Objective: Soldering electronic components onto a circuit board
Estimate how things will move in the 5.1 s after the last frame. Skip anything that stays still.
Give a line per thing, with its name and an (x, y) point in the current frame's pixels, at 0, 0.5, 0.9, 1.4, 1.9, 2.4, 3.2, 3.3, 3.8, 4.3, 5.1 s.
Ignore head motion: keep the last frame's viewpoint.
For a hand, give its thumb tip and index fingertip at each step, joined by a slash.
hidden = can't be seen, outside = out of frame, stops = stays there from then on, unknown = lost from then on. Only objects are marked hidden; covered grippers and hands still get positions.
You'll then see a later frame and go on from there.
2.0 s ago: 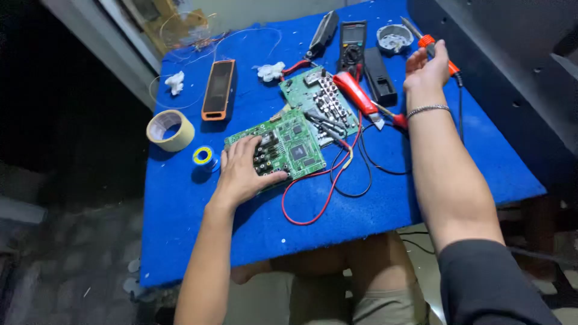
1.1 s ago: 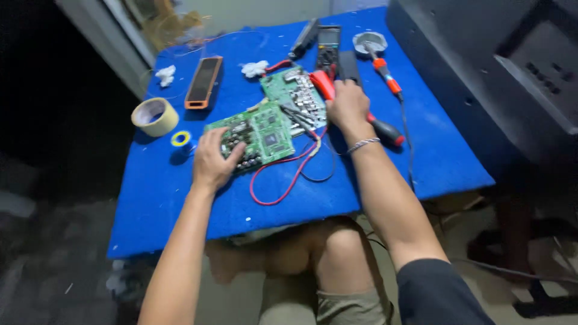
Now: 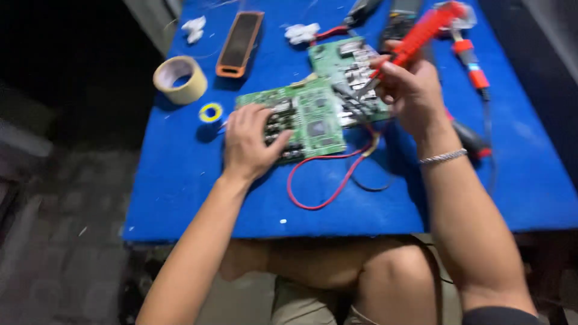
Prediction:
red utility knife: (417, 38) (351, 93) (352, 103) (358, 97) (355, 103) (359, 98) (359, 98) (354, 105) (378, 82) (405, 62) (386, 61)
left hand: (290, 131)/(274, 113) (282, 101)/(269, 89) (283, 98)/(270, 88) (284, 99)/(270, 88) (284, 98)/(270, 89) (284, 99)/(270, 88) (284, 98)/(270, 88) (284, 98)/(270, 87) (301, 106)/(265, 76) (293, 107)/(260, 74) (293, 109)/(260, 76)
right hand: (384, 66)/(389, 45) (316, 118)/(315, 101) (311, 128)/(312, 114) (315, 120)/(315, 106) (312, 125)/(311, 112) (316, 121)/(316, 105) (318, 115)/(315, 98) (313, 123)/(310, 108) (336, 83)/(342, 67) (382, 47)/(392, 44) (394, 43)/(378, 50)

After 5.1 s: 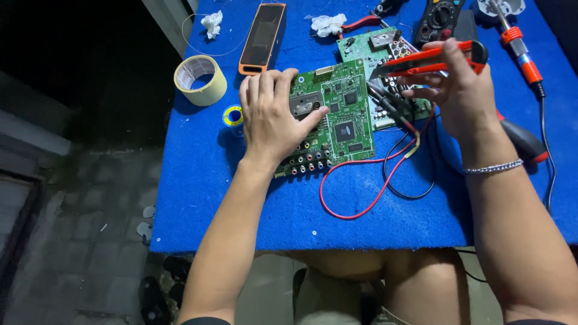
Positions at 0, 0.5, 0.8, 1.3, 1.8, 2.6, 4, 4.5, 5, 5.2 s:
red utility knife: (432, 60) (495, 22) (422, 52) (367, 145) (463, 43) (423, 91) (418, 98) (433, 103) (438, 102) (441, 106)
dark green circuit board with large chip: (318, 119) (319, 120) (323, 123) (325, 131) stops
left hand: (327, 109)/(295, 74) (329, 108)/(293, 62) (342, 109)/(311, 78) (336, 113)/(309, 91) stops
right hand: (445, 42)/(423, 49) (492, 36)/(498, 29) (455, 48)/(442, 39) (404, 135)/(358, 121) (430, 62)/(456, 37) (354, 88)/(341, 86) (350, 93)/(342, 92) (353, 80)/(350, 68) (363, 77)/(358, 79) (358, 79)/(364, 74)

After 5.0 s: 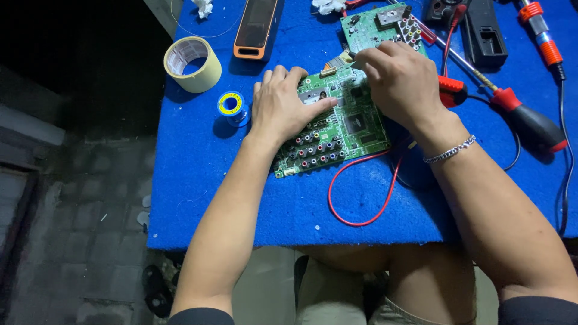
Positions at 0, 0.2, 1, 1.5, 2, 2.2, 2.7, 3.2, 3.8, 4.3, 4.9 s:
red utility knife: (449, 88) (452, 93) (447, 99) (444, 97) (444, 96) (443, 96) (449, 93) (429, 79) (425, 69) (420, 66) (416, 59)
right hand: (367, 61)/(361, 63) (361, 64)/(368, 58) (374, 60)/(374, 55) (358, 71)/(365, 62) (358, 68)/(372, 63) (354, 68)/(372, 62) (356, 70)/(367, 53) (345, 75)/(345, 77) (342, 78)/(341, 79) (346, 76)/(342, 77) (341, 79)/(341, 80)

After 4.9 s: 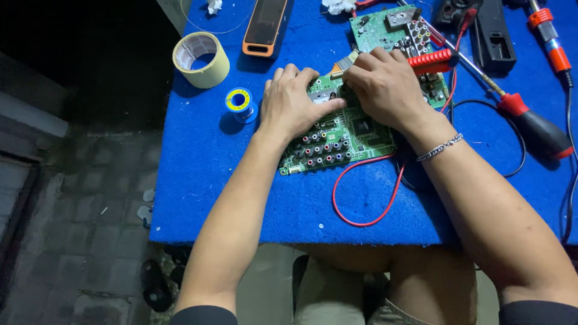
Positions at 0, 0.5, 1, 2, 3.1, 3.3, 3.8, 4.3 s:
red utility knife: (426, 61) (427, 64) (428, 63) (428, 63) (448, 78) (448, 78) (445, 81) (439, 47)
right hand: (350, 79)/(350, 80) (348, 78)/(352, 79) (348, 78)/(352, 81) (347, 80)/(350, 79) (362, 63)/(361, 70) (359, 64)/(359, 72) (358, 68)/(358, 74) (426, 27)/(422, 30)

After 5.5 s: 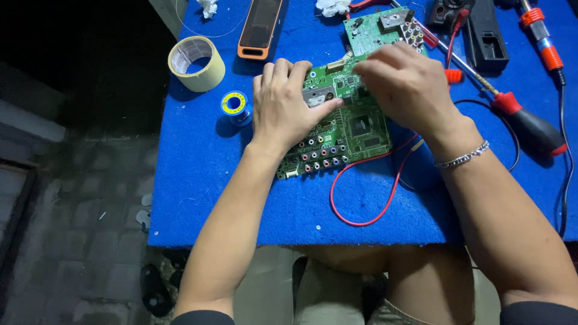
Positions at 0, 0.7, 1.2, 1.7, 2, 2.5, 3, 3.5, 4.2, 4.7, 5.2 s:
red utility knife: (451, 77) (441, 77) (437, 79) (426, 82) (426, 80) (425, 81) (425, 81) (420, 78) stops
left hand: (343, 103)/(310, 71) (341, 103)/(308, 72) (340, 103)/(307, 77) (335, 103)/(312, 79) (334, 104)/(310, 81) (335, 104)/(310, 81) (334, 104)/(310, 81) (334, 106)/(309, 83) (333, 102)/(310, 84) (323, 87)/(308, 84) (325, 86)/(309, 84)
right hand: (364, 70)/(357, 70) (353, 82)/(350, 85) (356, 83)/(349, 86) (343, 85)/(340, 81) (348, 85)/(348, 87) (351, 86)/(348, 88) (351, 85)/(349, 88) (346, 86)/(343, 91) (350, 89)/(349, 89) (342, 89)/(346, 90) (344, 89)/(347, 92)

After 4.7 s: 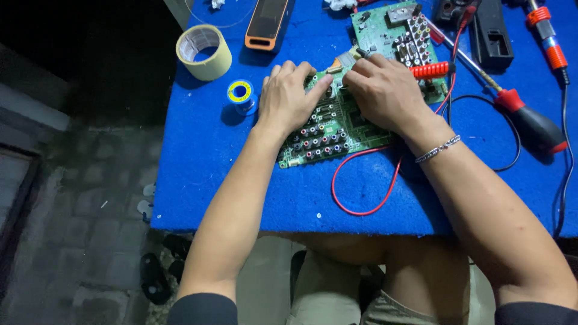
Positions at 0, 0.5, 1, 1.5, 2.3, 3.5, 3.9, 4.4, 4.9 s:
left hand: (329, 78)/(314, 76) (331, 78)/(315, 76) (331, 79)/(315, 77) (332, 79)/(314, 77) (331, 79)/(315, 77) (330, 79)/(316, 76) (331, 79)/(316, 76) (290, 68)/(297, 58) (299, 75)/(300, 69)

